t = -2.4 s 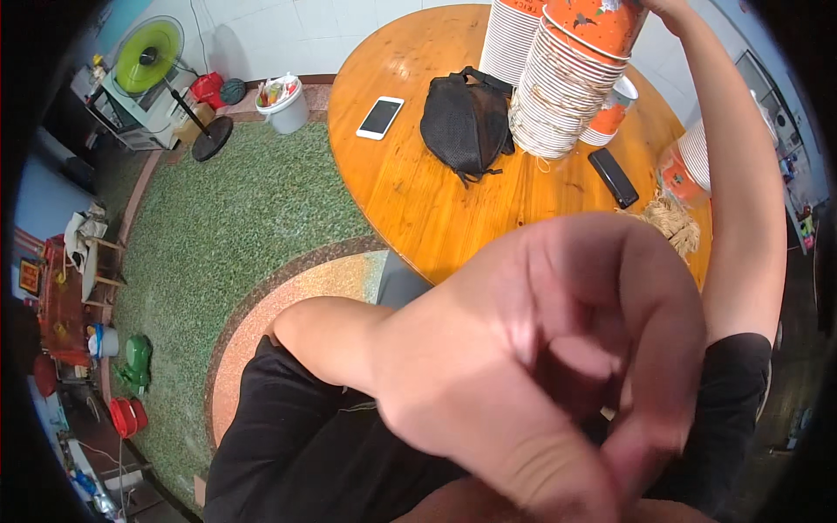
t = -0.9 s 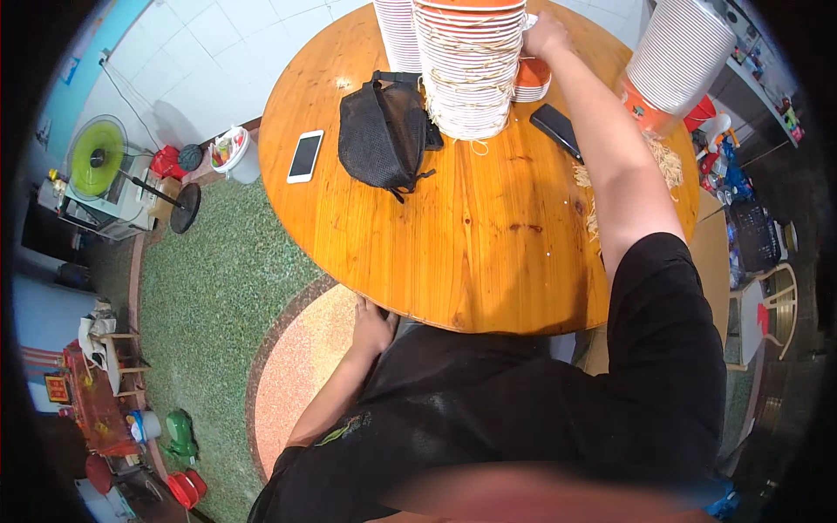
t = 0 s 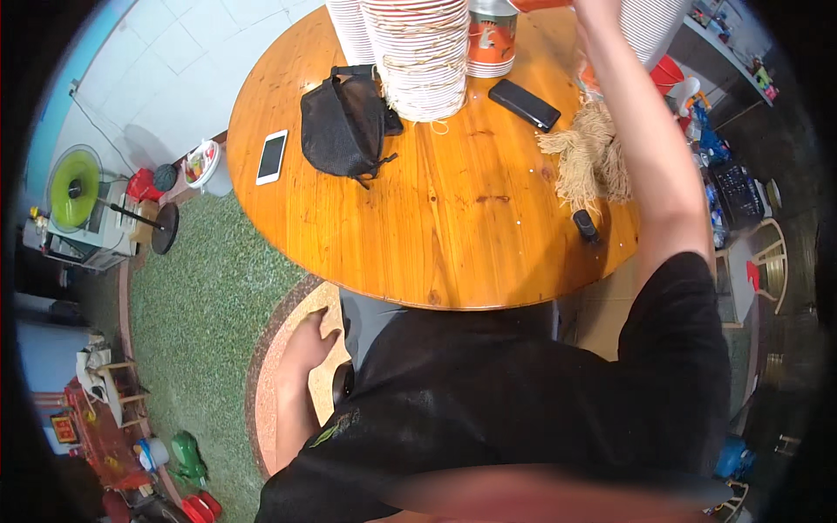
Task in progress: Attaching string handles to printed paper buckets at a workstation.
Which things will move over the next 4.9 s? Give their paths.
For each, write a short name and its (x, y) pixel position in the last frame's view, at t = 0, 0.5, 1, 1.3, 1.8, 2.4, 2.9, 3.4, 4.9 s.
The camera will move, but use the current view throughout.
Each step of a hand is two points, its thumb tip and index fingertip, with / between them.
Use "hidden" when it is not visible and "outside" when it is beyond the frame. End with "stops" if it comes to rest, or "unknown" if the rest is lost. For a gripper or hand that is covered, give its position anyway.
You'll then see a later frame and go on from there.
orange printed paper bucket: (539, 4) (512, 147) (478, 188) (449, 197) (432, 201) (456, 219) (466, 226) (440, 230) (429, 247)
left hand: (335, 337)/(322, 314) (415, 271)/(376, 212) (403, 280)/(378, 270) (412, 286)/(401, 261) (391, 283)/(386, 279) (392, 293)/(324, 291) (391, 294)/(335, 266) (310, 247)/(321, 214) (349, 242)/(339, 240)
right hand: outside (599, 202)/(559, 145) (569, 211)/(503, 169) (533, 203)/(468, 177) (450, 323)/(492, 179) (441, 307)/(501, 225) (439, 300)/(513, 233) (429, 290)/(491, 217) (428, 286)/(478, 232)

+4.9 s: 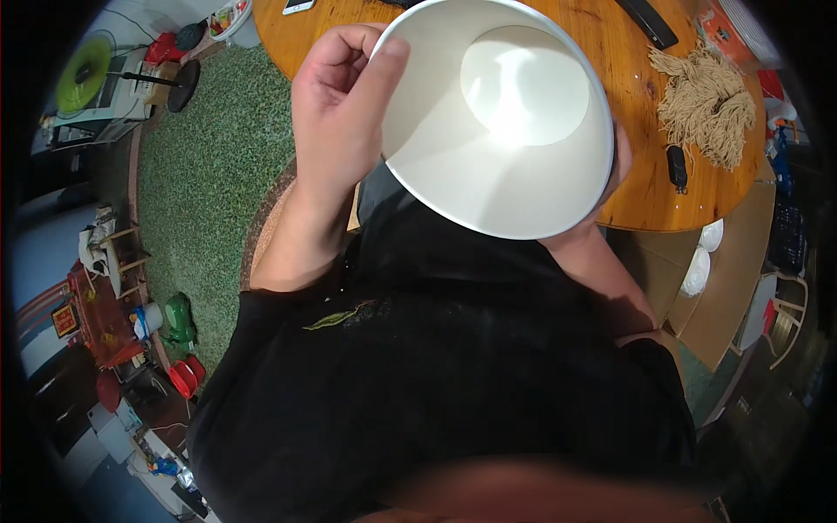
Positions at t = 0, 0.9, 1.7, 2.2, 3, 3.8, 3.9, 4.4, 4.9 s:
orange printed paper bucket: (498, 115) (508, 102) (494, 60) (497, 98) (501, 95) (484, 81) (481, 71) (466, 52) (496, 51)
left hand: (409, 56)/(393, 51) (387, 52)/(400, 25) (525, 159)/(545, 125) (490, 133)/(487, 100) (506, 151)/(499, 129) (508, 155)/(505, 120) (508, 162)/(504, 121) (492, 151)/(503, 123) (503, 131)/(515, 103)
right hand: (499, 156)/(609, 110) (497, 153)/(588, 87) (503, 135)/(595, 77) (467, 169)/(570, 67) (486, 139)/(577, 85) (491, 147)/(578, 96) (485, 151)/(576, 94) (671, 128)/(671, 117) (675, 121)/(677, 117)

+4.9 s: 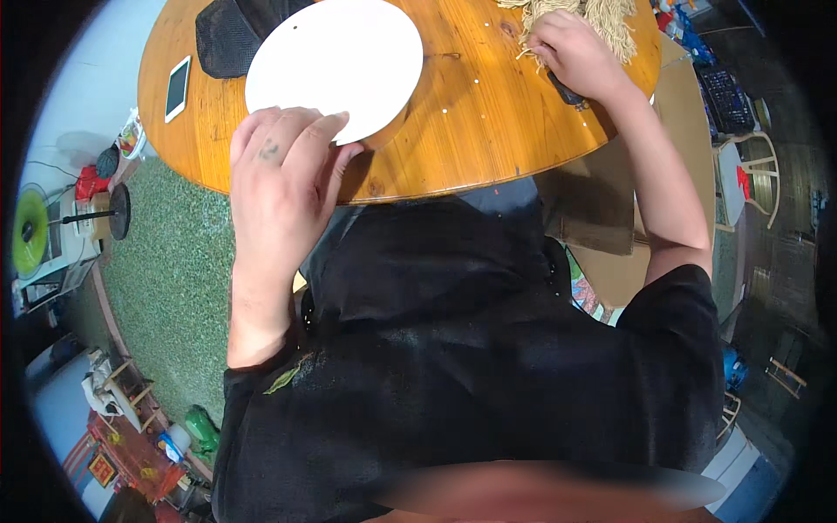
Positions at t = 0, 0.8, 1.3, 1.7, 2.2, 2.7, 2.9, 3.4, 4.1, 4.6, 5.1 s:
orange printed paper bucket: (337, 73) (343, 105) (343, 105) (343, 105) (343, 105) (358, 113) (361, 114) (370, 117) (382, 125) stops
piece of beige twine: (526, 50) (465, 205) (435, 219) (438, 190) (442, 164) (426, 136) (423, 131) (418, 130) (415, 120) (411, 122) (435, 120)
left hand: (349, 147)/(342, 118) (407, 236)/(395, 209) (394, 231)/(381, 187) (397, 205)/(387, 196) (402, 187)/(373, 151) (393, 138)/(398, 103) (392, 139)/(397, 104) (391, 140)/(396, 101) (396, 117)/(408, 101) (378, 109)/(381, 109) (360, 95)/(361, 94)
right hand: (539, 44)/(540, 39) (418, 228)/(420, 219) (411, 226)/(411, 219) (410, 223)/(409, 195) (432, 174)/(441, 168) (433, 141)/(452, 138) (425, 133)/(445, 131) (420, 134)/(439, 132) (413, 134)/(419, 124) (407, 144)/(412, 136) (444, 131)/(444, 120)

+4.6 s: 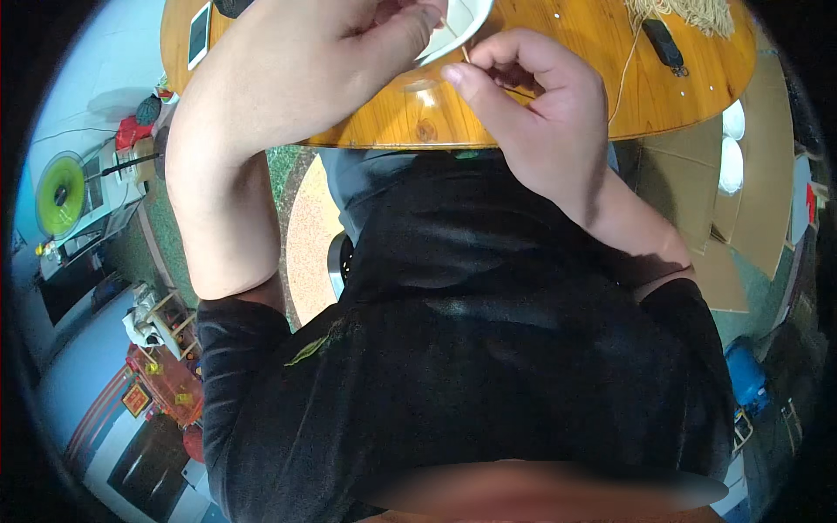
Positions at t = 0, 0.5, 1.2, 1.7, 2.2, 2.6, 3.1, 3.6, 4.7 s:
orange printed paper bucket: (425, 50) (425, 50) (425, 50) (425, 50) (427, 75) (449, 83) (458, 84) (473, 60) (451, 53)
piece of beige twine: (467, 55) (501, 54) (498, 6) (495, 17) (487, 24) (473, 20) (500, 37) (473, 15) (489, 16)
left hand: (415, 35)/(422, 36) (379, 15)/(382, 14) (433, 14)/outside (451, 18)/outside (525, 29)/outside (564, 53)/outside (576, 52)/outside (517, 50)/outside (483, 6)/outside
right hand: (461, 84)/(470, 74) (515, 72)/(515, 56) (519, 52)/(484, 37) (531, 60)/(513, 38) (519, 5)/outside (491, 10)/(500, 6) (476, 25)/(477, 9) outside (511, 35)/(537, 26)

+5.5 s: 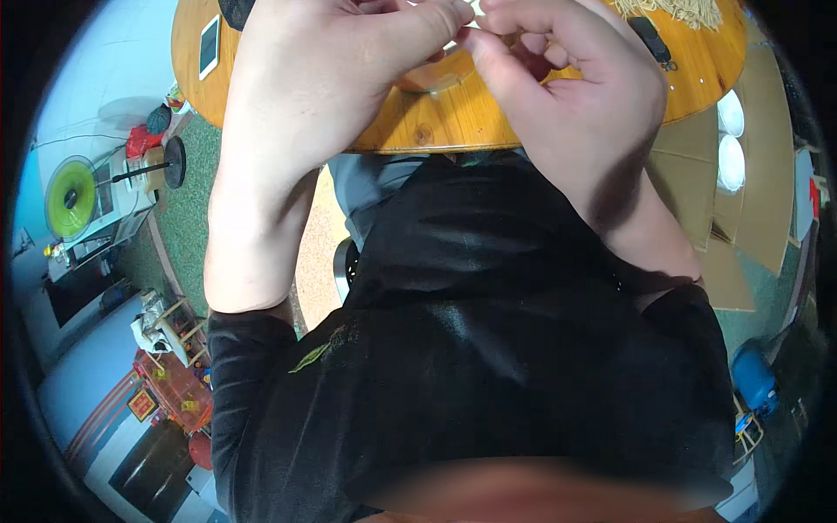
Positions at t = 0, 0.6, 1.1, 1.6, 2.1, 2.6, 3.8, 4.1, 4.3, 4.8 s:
orange printed paper bucket: (434, 63) (434, 63) (434, 63) (434, 63) (459, 62) (475, 70) (325, 119) (361, 144) (405, 150) (395, 153)
piece of beige twine: (472, 22) (465, 12) (496, 9) (503, 39) (502, 36) (508, 37) (457, 72) (386, 1) (399, 8) (345, 20)
left hand: (466, 8)/outside outside (477, 2)/outside (478, 4)/outside (519, 9)/outside (497, 24)/outside (332, 19)/outside (333, 9)/outside (339, 19)/(298, 9) (312, 8)/outside
right hand: (492, 43)/(512, 29) (493, 34)/(501, 18) (504, 37)/(517, 22) (525, 33)/(527, 32) (535, 53)/(535, 43) (531, 43)/(524, 28) outside outside outside outside

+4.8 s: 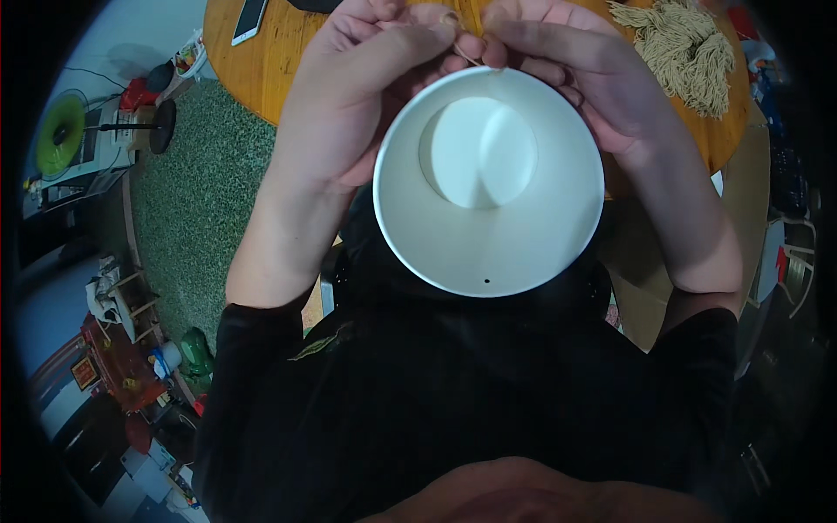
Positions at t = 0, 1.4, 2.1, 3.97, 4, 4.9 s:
orange printed paper bucket: (488, 180) (482, 201) (500, 203) (501, 216) (500, 216) (509, 233)
piece of beige twine: (466, 47) (515, 77) (558, 81) (551, 88) (552, 89) (556, 136)
left hand: (440, 22)/outside (490, 76)/(477, 26) (527, 92)/(521, 43) (526, 83)/(522, 59) (527, 84)/(523, 59) (493, 133)/(521, 124)
right hand: (492, 17)/(479, 33) (516, 60)/(508, 75) (574, 110)/(569, 103) (575, 90)/(577, 85) (575, 88)/(577, 83) (578, 136)/(573, 124)

